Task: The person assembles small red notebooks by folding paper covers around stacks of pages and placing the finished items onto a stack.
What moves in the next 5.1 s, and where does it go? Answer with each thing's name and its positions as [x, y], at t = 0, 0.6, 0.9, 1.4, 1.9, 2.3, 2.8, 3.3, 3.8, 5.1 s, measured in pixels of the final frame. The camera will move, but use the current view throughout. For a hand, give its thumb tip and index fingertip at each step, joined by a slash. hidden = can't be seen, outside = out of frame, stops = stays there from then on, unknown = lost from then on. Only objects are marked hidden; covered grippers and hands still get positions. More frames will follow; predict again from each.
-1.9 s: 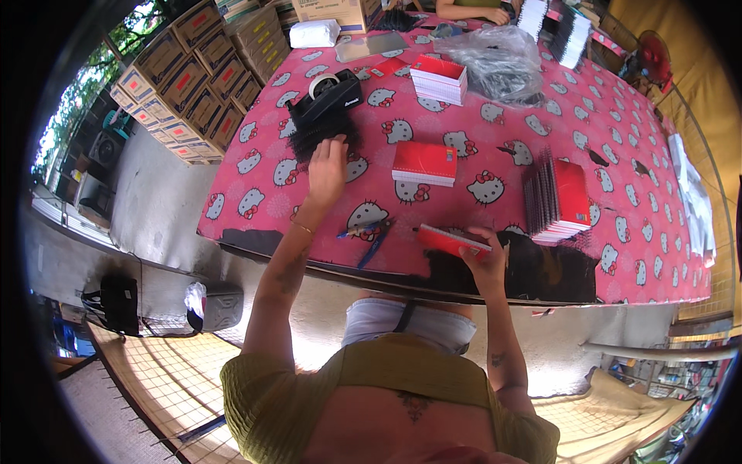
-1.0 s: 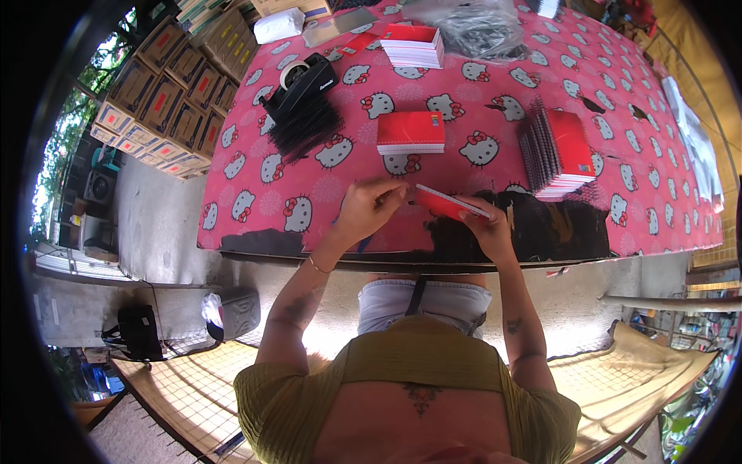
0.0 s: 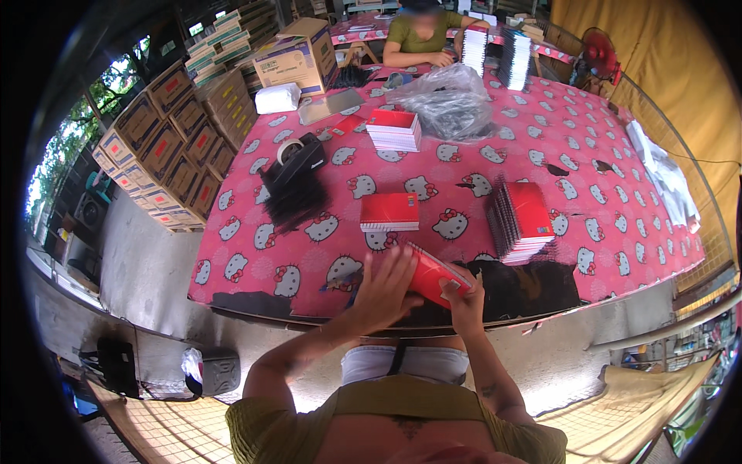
small red notebook: [436, 277] [436, 285] [435, 283] [430, 293] [432, 293] [431, 294] [433, 291] [429, 283] [417, 279] [440, 287]
black spiral coil: [398, 248] [404, 261] [410, 258] [417, 285] [425, 287] [423, 290] [426, 283] [422, 273] [419, 273] hidden
left hand: [419, 297]/[410, 254] [425, 309]/[412, 262] [423, 298]/[411, 258] [415, 292]/[418, 283] [419, 292]/[418, 281] [420, 299]/[416, 286] [423, 298]/[421, 267] [429, 314]/[420, 267] [437, 322]/[434, 279] [433, 290]/[438, 279]
right hand: [439, 282]/[439, 269] [434, 287]/[432, 272] [435, 285]/[434, 270] [434, 298]/[428, 283] [435, 297]/[430, 283] [431, 299]/[425, 288] [434, 295]/[431, 283] [436, 287]/[432, 276] [429, 290]/[427, 277] [454, 283]/[458, 279]

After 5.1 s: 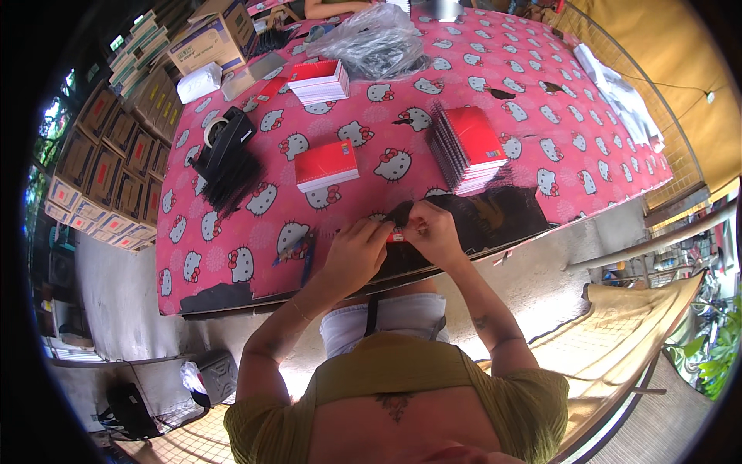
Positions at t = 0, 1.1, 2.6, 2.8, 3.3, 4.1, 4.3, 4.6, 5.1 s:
small red notebook: [394, 232] [473, 134] stops
small red notebook: [326, 161] [325, 163] [382, 216] [383, 216] [384, 221] [388, 219] [387, 222] [384, 224] [381, 230]
black spiral coil: hidden hidden [323, 218] [325, 218] [337, 209] [341, 199] [346, 202] [355, 206] [364, 219]
left hand: [385, 238]/[388, 225] [319, 192]/[328, 171] [334, 220]/[332, 210] [334, 219]/[332, 210] [350, 216]/[350, 205] [381, 234]/[353, 185] [376, 215]/[336, 162] [377, 221]/[342, 170] [365, 227]/[360, 216]
right hand: [407, 225]/[410, 220] [471, 146]/[486, 118] [390, 221]/[387, 210] [391, 221]/[387, 210] [394, 222]/[391, 213] [388, 219]/[387, 207] [386, 219]/[386, 207] [379, 223]/[375, 210] [380, 231]/[375, 218]

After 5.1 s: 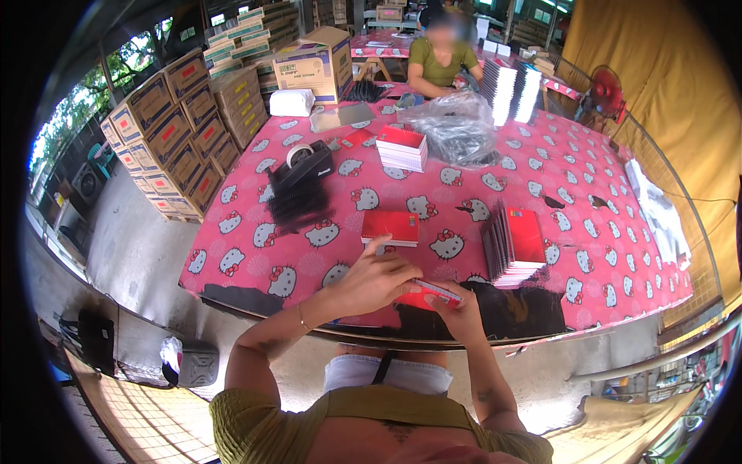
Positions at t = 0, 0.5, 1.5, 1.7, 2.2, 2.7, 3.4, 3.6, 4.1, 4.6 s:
small red notebook: [428, 296] [436, 295] [407, 291] [406, 290] [413, 296] [419, 300] [515, 208] [524, 231] [527, 234] [533, 236]
left hand: [416, 289]/[415, 278] [429, 315]/[423, 265] [421, 343]/[420, 302] [424, 336]/[426, 296] [428, 314]/[434, 279] [422, 300]/[422, 292] [485, 222]/[500, 216] [503, 232]/[515, 228] [502, 227]/[501, 207] [530, 230]/[497, 223]
right hand: [426, 297]/[425, 285] [425, 297]/[425, 284] [418, 302]/[417, 290] [419, 301]/[416, 289] [412, 307]/[412, 294] [438, 302]/[436, 294] [545, 261]/[559, 246] [540, 256]/[544, 241] [563, 231]/[559, 224] [541, 216]/[538, 212]

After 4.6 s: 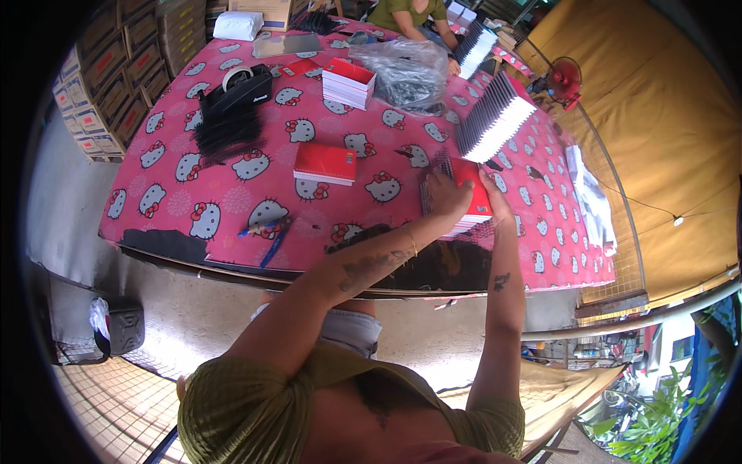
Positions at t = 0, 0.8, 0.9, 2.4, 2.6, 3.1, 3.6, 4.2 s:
small red notebook: [325, 161] [325, 161] [325, 161] [361, 234] [362, 236] [353, 233] [351, 233] [359, 238]
black spiral coil: hidden hidden hidden hidden hidden [276, 187] [307, 211] [328, 215]
left hand: [469, 181]/[432, 170] [444, 164]/[425, 172] [440, 167]/[422, 179] [360, 239]/[356, 201] [290, 180]/[287, 155] [293, 189]/[294, 181] [312, 216]/[311, 214] [328, 222]/[329, 208]
right hand: [482, 170]/[476, 166] [489, 170]/[464, 170] [483, 177]/[456, 179] [362, 242]/[374, 222] [371, 241]/[376, 234] [358, 240]/[357, 226] stops

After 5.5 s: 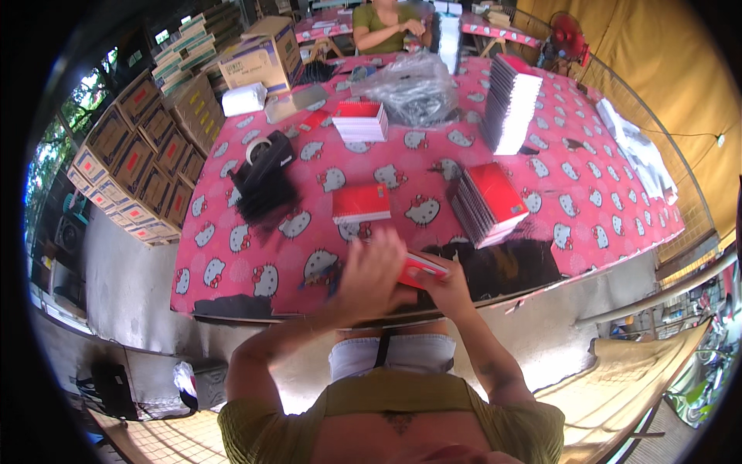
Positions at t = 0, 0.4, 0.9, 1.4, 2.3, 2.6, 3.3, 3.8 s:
small red notebook: [420, 270] [420, 264] [414, 261] [414, 268] [458, 218] [509, 181] [498, 188] [498, 188]
left hand: [412, 297]/[399, 248] [422, 277]/[404, 220] [435, 278]/[423, 227] [416, 270]/[417, 258] [460, 225]/[463, 202] [494, 163]/[502, 150] [352, 225]/[364, 207] [358, 216]/[366, 203]
right hand: [414, 267]/[409, 252] [408, 274]/[401, 251] [410, 270]/[412, 236] [419, 274]/[420, 246] [454, 255]/[469, 218] [521, 186]/[522, 165] [442, 244]/[443, 217] [429, 254]/[428, 233]

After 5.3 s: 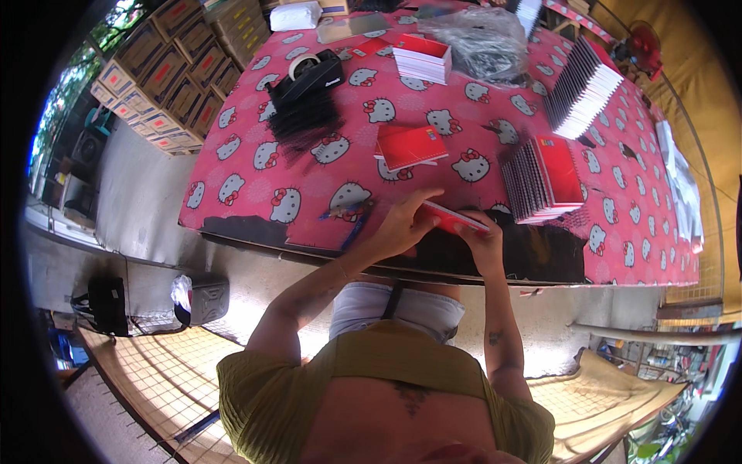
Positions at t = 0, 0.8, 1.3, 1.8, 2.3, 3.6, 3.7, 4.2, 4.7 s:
small red notebook: [452, 220] [451, 221] [445, 227] [451, 230] [449, 238] [451, 245] [452, 243] [472, 241] [460, 230]
black spiral coil: hidden [401, 202] [398, 199] [406, 199] [410, 207] [416, 219] [419, 215] [443, 215] [450, 217]
left hand: [434, 218]/[437, 190] [413, 212]/[414, 201] [404, 207]/[405, 196] [406, 208]/[409, 198] [417, 214]/[419, 203] [419, 231]/[424, 214] [427, 229]/[435, 198] [436, 256]/[436, 206] [443, 274]/[447, 227]
right hand: [455, 228]/[457, 216] [452, 230]/[453, 216] [450, 233]/[451, 221] [451, 236]/[451, 223] [451, 242]/[450, 229] [449, 249]/[447, 234] [450, 247]/[449, 232] [461, 238]/[462, 220] [454, 237]/[457, 217]

